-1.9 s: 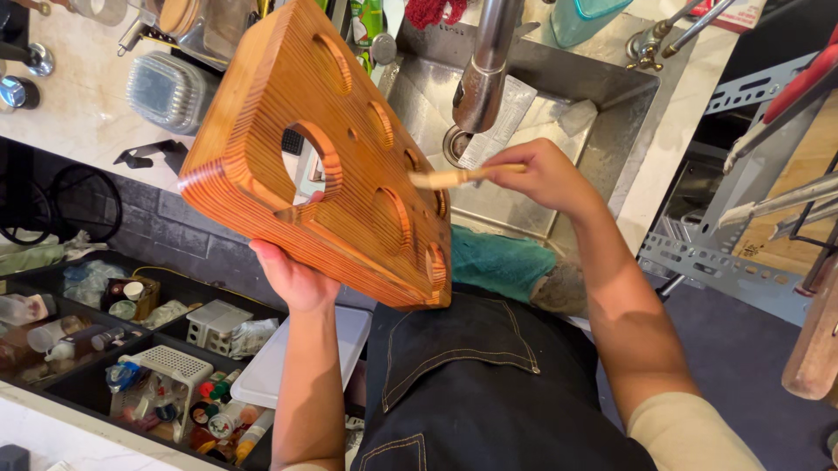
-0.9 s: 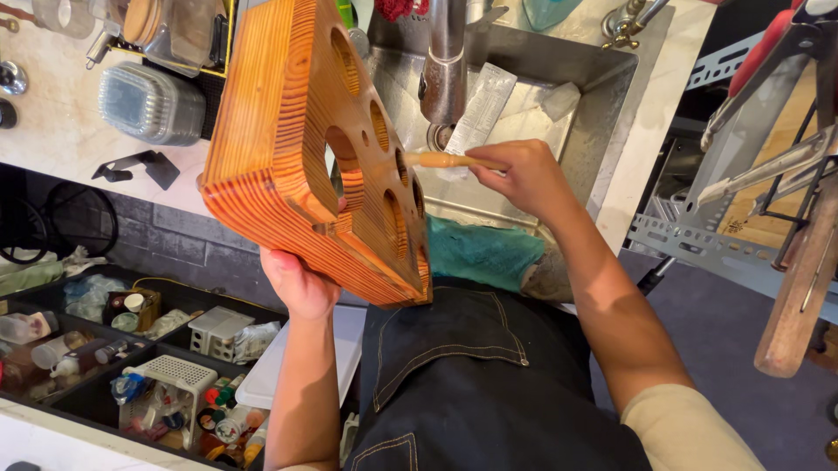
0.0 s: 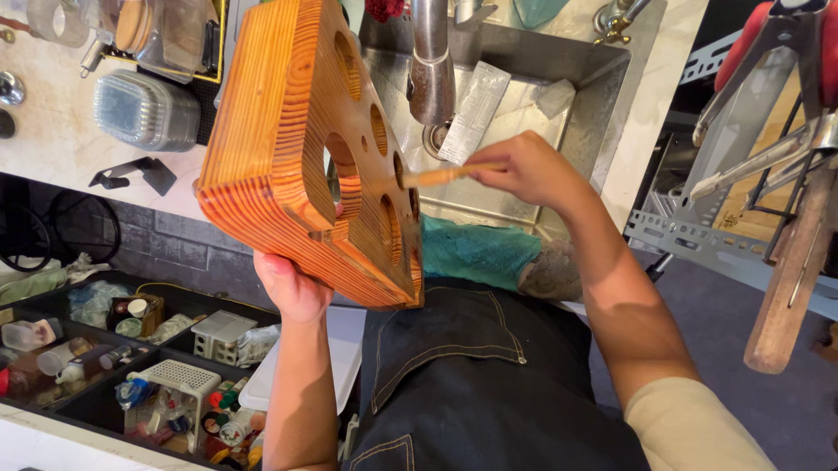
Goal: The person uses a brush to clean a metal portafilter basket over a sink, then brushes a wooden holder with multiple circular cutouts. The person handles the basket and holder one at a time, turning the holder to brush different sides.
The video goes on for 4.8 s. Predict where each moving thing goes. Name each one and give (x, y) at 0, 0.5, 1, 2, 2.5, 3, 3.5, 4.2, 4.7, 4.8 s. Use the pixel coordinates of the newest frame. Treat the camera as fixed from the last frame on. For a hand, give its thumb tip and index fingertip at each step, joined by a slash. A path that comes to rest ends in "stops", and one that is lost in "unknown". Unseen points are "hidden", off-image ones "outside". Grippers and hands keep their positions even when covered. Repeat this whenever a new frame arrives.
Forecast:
wooden holder with circular cutouts: (321, 157) (322, 158) (317, 155) (329, 144) (334, 145) (331, 144) (335, 152) (246, 167) (255, 158) (257, 157)
small wooden-handled brush: (454, 173) (461, 169) (470, 162) (454, 169) (414, 216) (422, 193) (444, 173) (473, 177) (445, 180) (447, 173)
left hand: (268, 264)/(287, 195) (268, 264)/(284, 196) (289, 265)/(290, 210) (335, 258)/(340, 217) (338, 256)/(341, 215) (339, 258)/(341, 209) (342, 263)/(345, 219) (147, 277)/(182, 203) (185, 274)/(194, 207) (191, 272)/(199, 209)
right hand: (475, 178)/(466, 169) (478, 176)/(471, 162) (489, 171)/(486, 163) (441, 218)/(432, 226) (434, 223)/(423, 226) (430, 221)/(425, 234) (437, 216)/(431, 227) (499, 198)/(492, 178) (471, 187)/(461, 172) (471, 180)/(460, 165)

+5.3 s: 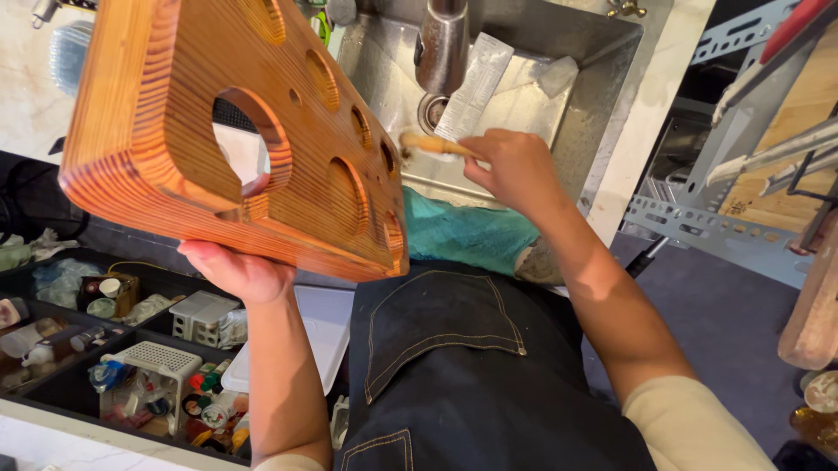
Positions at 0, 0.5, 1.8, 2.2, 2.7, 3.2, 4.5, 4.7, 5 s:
wooden holder with circular cutouts: (249, 137) (258, 133) (280, 123) (280, 120) (282, 123) (288, 121) (225, 146) (225, 147) (229, 139)
small wooden-handled brush: (445, 147) (434, 160) (426, 167) (417, 172) (421, 172) (438, 179) (443, 204) (449, 172) (435, 202)
left hand: (188, 250)/(191, 183) (196, 243)/(204, 176) (243, 239)/(243, 183) (238, 235)/(236, 178) (239, 232)/(240, 175) (233, 236)/(234, 169) (99, 272)/(125, 206) (102, 275)/(130, 206) (107, 262)/(160, 190)
right hand: (467, 162)/(460, 146) (457, 175)/(450, 158) (436, 182)/(431, 166) (432, 191)/(430, 177) (438, 195)/(431, 175) (465, 171)/(454, 163) (472, 195)/(463, 192) (472, 185)/(461, 181) (464, 193)/(454, 190)

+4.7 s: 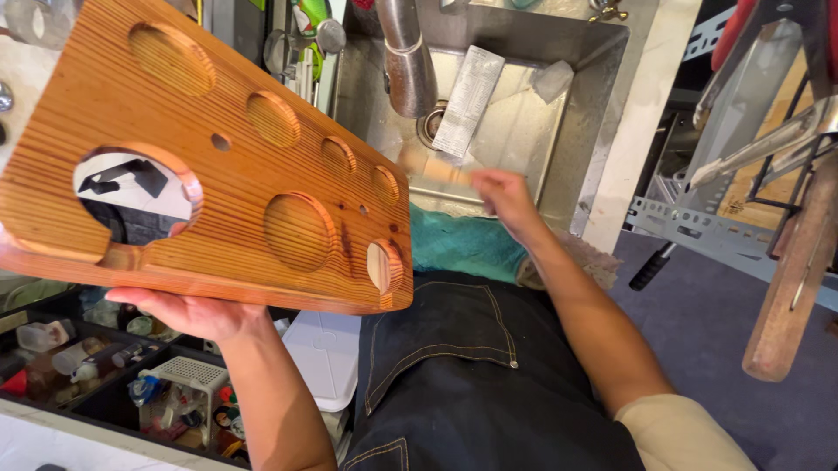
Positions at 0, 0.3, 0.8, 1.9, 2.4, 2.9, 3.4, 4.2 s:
wooden holder with circular cutouts: (220, 173) (222, 165) (237, 161) (254, 180) (234, 202) (209, 206) (203, 204) (220, 183)
small wooden-handled brush: (448, 174) (435, 206) (419, 197) (388, 159) (356, 170) (334, 143) (319, 174) (392, 193)
left hand: (116, 301)/(135, 236) (119, 289)/(162, 219) (156, 283)/(163, 212) (186, 285)/(198, 226) (185, 299)/(202, 235) (178, 304)/(201, 246) (167, 295)/(197, 237) (153, 293)/(175, 229)
right hand: (471, 185)/(461, 182) (463, 194)/(454, 192) (445, 202)/(435, 200) (425, 173)/(411, 189) (400, 190)/(392, 177) (372, 163)/(367, 157) (350, 188)/(341, 169) (432, 200)/(428, 188)

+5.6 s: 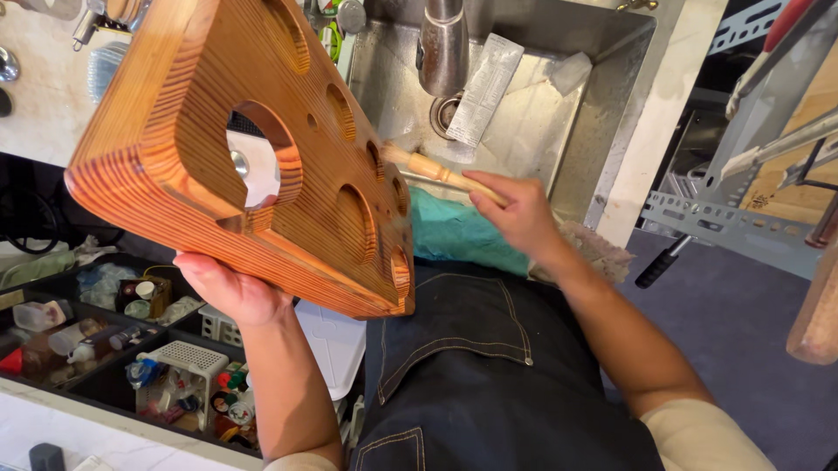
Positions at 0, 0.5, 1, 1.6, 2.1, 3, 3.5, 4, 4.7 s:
wooden holder with circular cutouts: (259, 157) (284, 155) (288, 146) (301, 147) (306, 148) (286, 155) (284, 154) (276, 153) (275, 156)
small wooden-handled brush: (443, 174) (438, 176) (432, 170) (415, 183) (414, 169) (415, 168) (437, 194) (434, 174) (438, 194)
left hand: (181, 270)/(202, 207) (249, 269)/(260, 210) (263, 264)/(268, 207) (274, 255)/(271, 196) (272, 253)/(271, 195) (239, 251)/(237, 193) (223, 255)/(231, 201) (217, 269)/(230, 212) (217, 266)/(222, 213)
right hand: (474, 199)/(469, 177) (460, 188)/(456, 172) (456, 193)/(456, 176) (433, 198)/(430, 182) (432, 207)/(433, 185) (427, 198)/(428, 177) (463, 206)/(460, 194) (458, 204)/(455, 188) (458, 208)/(451, 198)

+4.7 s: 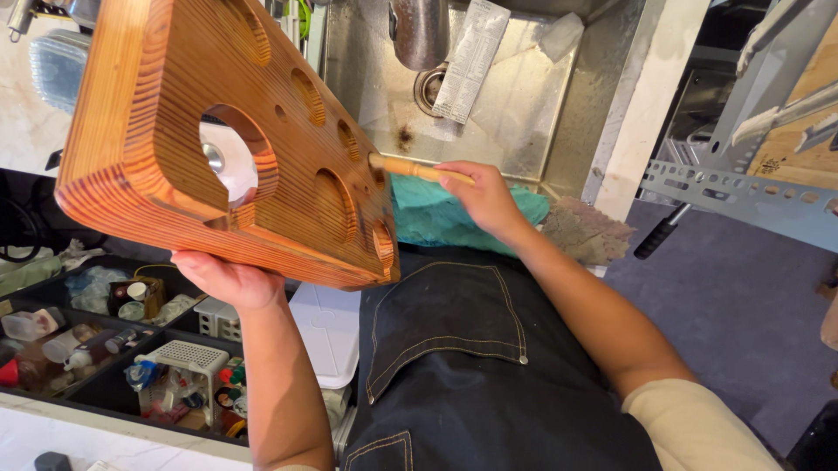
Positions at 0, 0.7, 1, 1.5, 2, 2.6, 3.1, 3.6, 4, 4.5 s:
wooden holder with circular cutouts: (233, 144) (221, 146) (180, 141) (163, 133) (200, 135) (242, 106) (349, 93) (333, 91) (326, 94) (315, 98)
small wooden-handled brush: (419, 170) (434, 163) (419, 214) (473, 139) (494, 146) (483, 150) (434, 199) (439, 190) (418, 228) (420, 219)
left hand: (182, 266)/(184, 209) (150, 254)/(150, 198) (58, 284)/(34, 227) (101, 296)/outside (221, 260)/(193, 219) (276, 187)/(268, 181) (376, 164)/(355, 169) (358, 158)/(342, 167) (348, 153)/(333, 162) (340, 157)/(327, 167)
right hand: (442, 183)/(434, 173) (460, 203)/(452, 200) (448, 234)/(442, 229) (493, 191)/(482, 178) (489, 192)/(472, 187) (485, 202)/(467, 197) (453, 228)/(434, 231) (457, 228)/(436, 230) (444, 245)/(420, 252) (457, 218)/(434, 221)

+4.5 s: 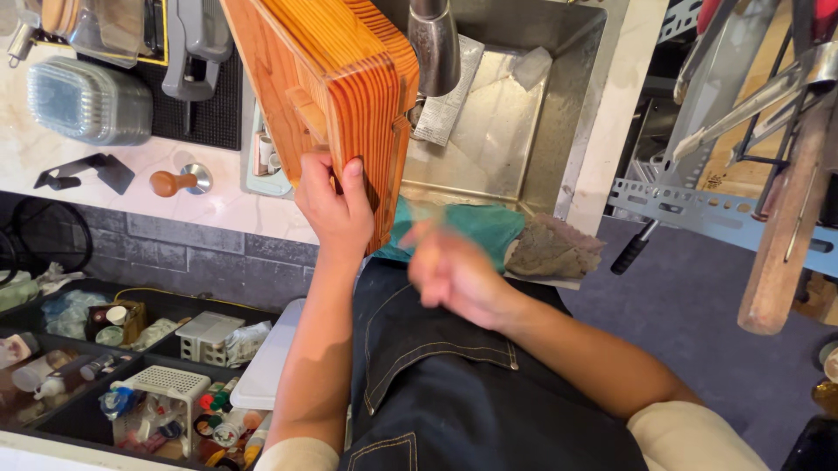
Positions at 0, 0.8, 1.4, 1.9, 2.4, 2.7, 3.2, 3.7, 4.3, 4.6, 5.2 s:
wooden holder with circular cutouts: (330, 102) (289, 130) (243, 162) (237, 163) (248, 160) (240, 169) (225, 170) (238, 171) (229, 178) (237, 173) (254, 153)
small wooden-handled brush: (422, 222) (444, 177) (426, 195) (390, 211) (386, 153) (403, 144) (383, 191) (413, 171) (393, 155) (412, 128) (400, 165)
left hand: (352, 158)/(337, 168) (319, 249)/(303, 221) (239, 285)/(226, 248) (219, 272)/(212, 234) (242, 277)/(239, 232) (221, 281)/(223, 239) (200, 286)/(202, 242) (212, 287)/(226, 247) (207, 284)/(219, 242) (228, 275)/(223, 235) (240, 257)/(235, 217)
right hand: (457, 222)/(434, 225) (465, 216)/(454, 200) (450, 234)/(441, 238) (429, 224)/(425, 231) (407, 180)/(397, 191) (419, 172)/(414, 182) (420, 181)/(413, 192) (440, 170)/(435, 178) (419, 164)/(420, 152) (421, 144)/(422, 137) (421, 169)/(423, 165)

